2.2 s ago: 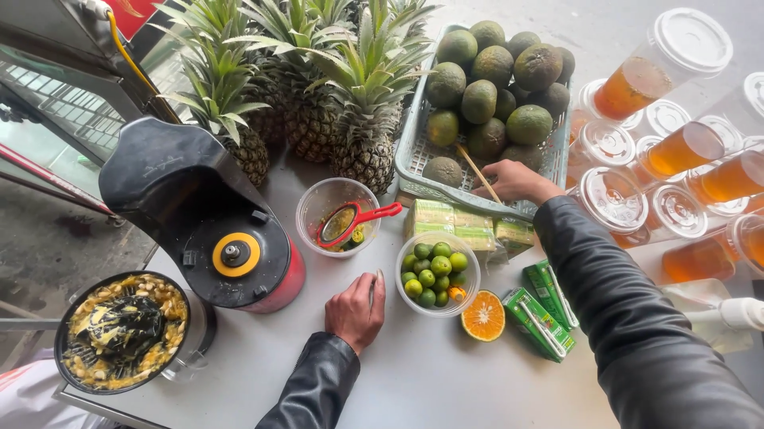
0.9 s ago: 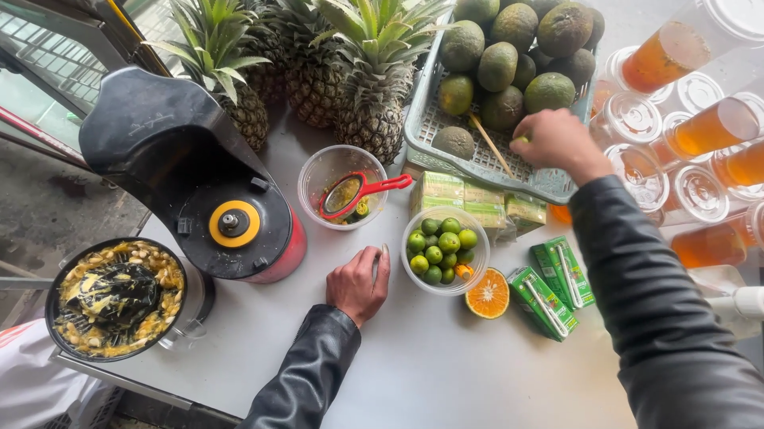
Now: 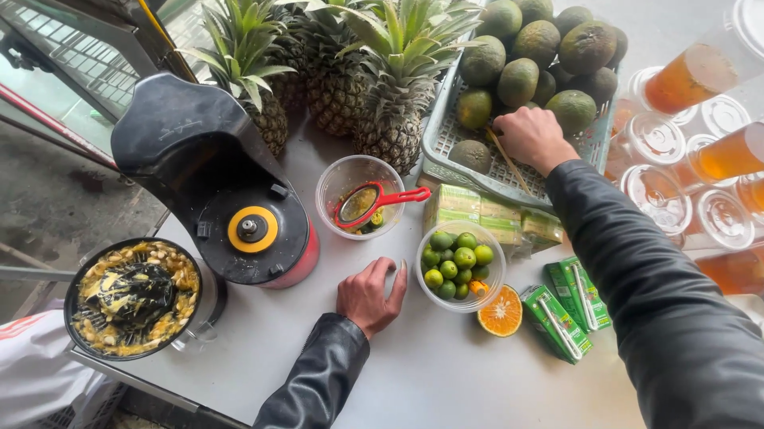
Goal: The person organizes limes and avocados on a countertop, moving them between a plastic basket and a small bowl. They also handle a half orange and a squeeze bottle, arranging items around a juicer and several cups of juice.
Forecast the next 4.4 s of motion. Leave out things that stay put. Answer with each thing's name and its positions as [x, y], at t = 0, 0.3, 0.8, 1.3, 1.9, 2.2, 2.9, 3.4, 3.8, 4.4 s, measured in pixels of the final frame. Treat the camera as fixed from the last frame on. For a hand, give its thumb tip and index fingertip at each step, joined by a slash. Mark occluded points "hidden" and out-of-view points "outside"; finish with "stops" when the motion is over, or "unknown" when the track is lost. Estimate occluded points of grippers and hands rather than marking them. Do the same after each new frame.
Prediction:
small yellow-green lime: hidden hidden [506, 160] [479, 274] stops
dull grey-green round fruit: [470, 156] [470, 156] [470, 156] [470, 156] [470, 156] [470, 156] [476, 111] [452, 138] stops
right hand: [501, 140]/[499, 130] [500, 139]/[501, 131] [509, 168]/[508, 162] [496, 182]/[495, 179] [532, 210]/[531, 202] [539, 207]/[535, 202] [466, 121]/[476, 99] [441, 150]/[465, 121] [461, 154]/[475, 130] [539, 124]/[580, 92]

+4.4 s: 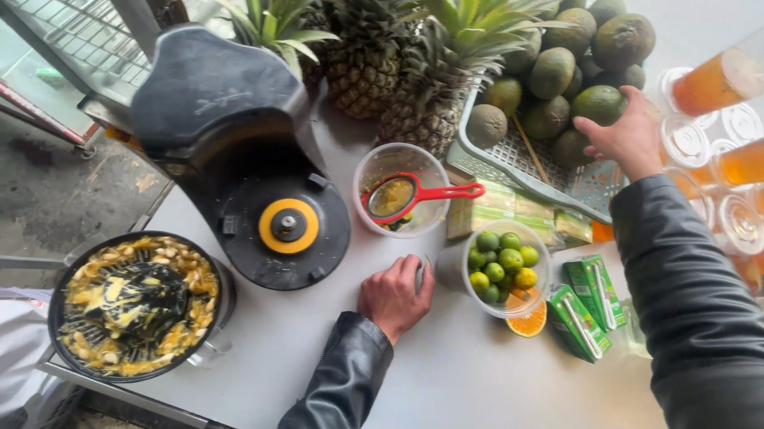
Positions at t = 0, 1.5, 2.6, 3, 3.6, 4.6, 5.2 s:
dull grey-green round fruit: [486, 125] [486, 125] [486, 125] [488, 128] [628, 108] [626, 126] [626, 126]
dark green round fruit: [572, 148] [566, 173] [571, 151] stops
bright green round fruit: [599, 106] [588, 89] stops
clear pump bottle: outside outside outside outside outside outside [757, 358]
right hand: [578, 121]/[621, 89] [570, 185]/[594, 185] [602, 155]/[610, 141] [495, 151]/[508, 109] [615, 118]/[661, 94] outside [721, 349]/outside

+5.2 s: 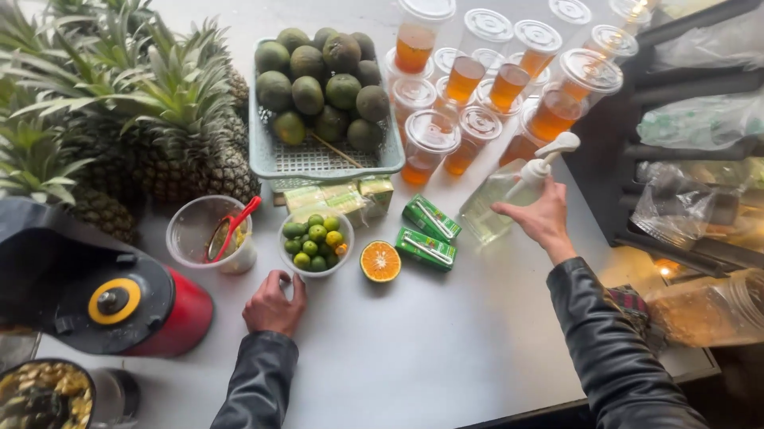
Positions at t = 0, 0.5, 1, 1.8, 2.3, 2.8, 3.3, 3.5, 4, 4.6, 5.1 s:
clear pump bottle: [501, 200] [474, 133] [290, 118] [290, 132] stops
wooden stick: [335, 150] [335, 150] [335, 150] [335, 150] [347, 157] [345, 151] [464, 284] [426, 284] stops
clear plastic cup of limes: [315, 241] [315, 241] [315, 241] [315, 241] [315, 241] [315, 241] [315, 241] [315, 241] [305, 243] [344, 111] [342, 135]
right hand: [490, 208]/[532, 178] [466, 149]/[494, 93] [286, 136]/[284, 77] [333, 86]/[330, 104] [371, 166]/[375, 164] [405, 169]/[418, 178] [490, 301]/[500, 297] [468, 270]/[475, 258] [296, 290]/[281, 202] [327, 132]/[331, 45] [320, 152]/[330, 85]

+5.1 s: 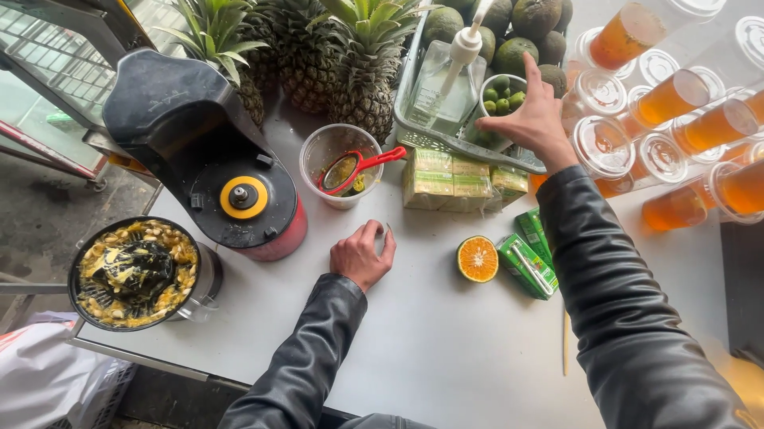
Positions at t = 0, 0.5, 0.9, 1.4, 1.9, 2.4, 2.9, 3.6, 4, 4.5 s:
half orange: [477, 259] [477, 259] [474, 258] [528, 93] [511, 95] [505, 94] stops
pineapple: [245, 98] [245, 98] [245, 98] [245, 98] [245, 98] [247, 78] [273, 82] [260, 75] [258, 70] [267, 76]
right hand: [479, 122]/[526, 50] [542, 107]/[549, 100] [464, 287]/[473, 229] [501, 127]/[541, 51] [490, 103]/[516, 60] [250, 102]/[268, 73] [257, 92]/[264, 72] [226, 72]/[231, 47] [232, 93]/[237, 62] [247, 111]/[251, 105]

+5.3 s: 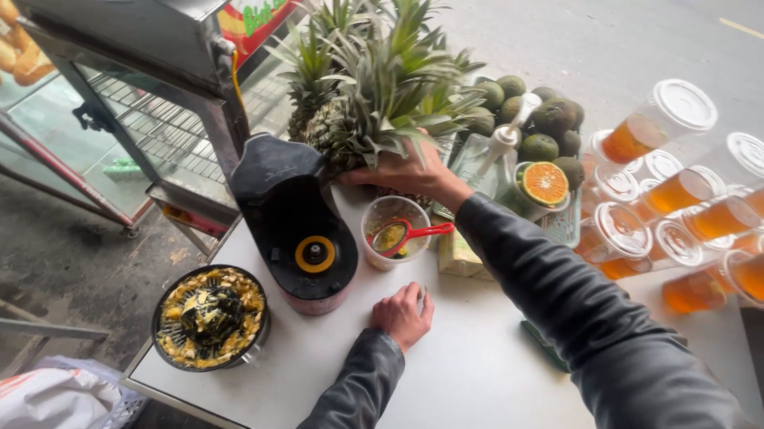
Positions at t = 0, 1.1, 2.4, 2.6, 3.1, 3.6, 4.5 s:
pineapple: [349, 138] [550, 117] [500, 89] [493, 95] [490, 101] stops
left hand: [428, 298]/[420, 298] [430, 299]/[420, 301] [429, 296]/[418, 301] [427, 296]/[418, 300] [428, 297]/[418, 301] [428, 297]/[417, 301] [417, 334]/[414, 322]
right hand: [337, 175]/[365, 146] [528, 103]/[571, 85] [487, 84]/[523, 71] [488, 88]/[512, 91] [483, 87]/[478, 87] [499, 76]/[500, 109] [419, 306]/[421, 293]

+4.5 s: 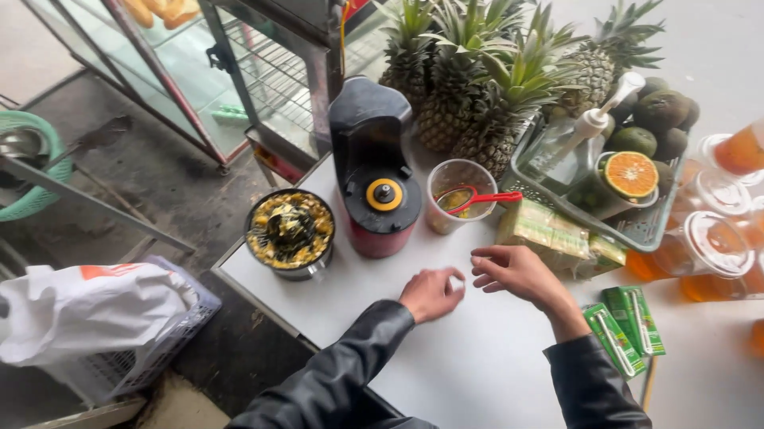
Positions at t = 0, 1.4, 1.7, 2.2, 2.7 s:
red and black juicer base: [377, 176] [383, 138] [385, 146] stops
juicer jug with pulp-filled strainer: [290, 230] [290, 230] [290, 230] [292, 233] [315, 171]
left hand: [463, 291]/[462, 282] [368, 114]/[348, 36] [305, 136]/[296, 85] [292, 282]/[276, 212] [306, 219]/[291, 163]
right hand: [471, 263]/[474, 255] [372, 213]/[418, 192] [385, 265]/[394, 249] [311, 293]/[328, 242] [315, 228]/[336, 188]

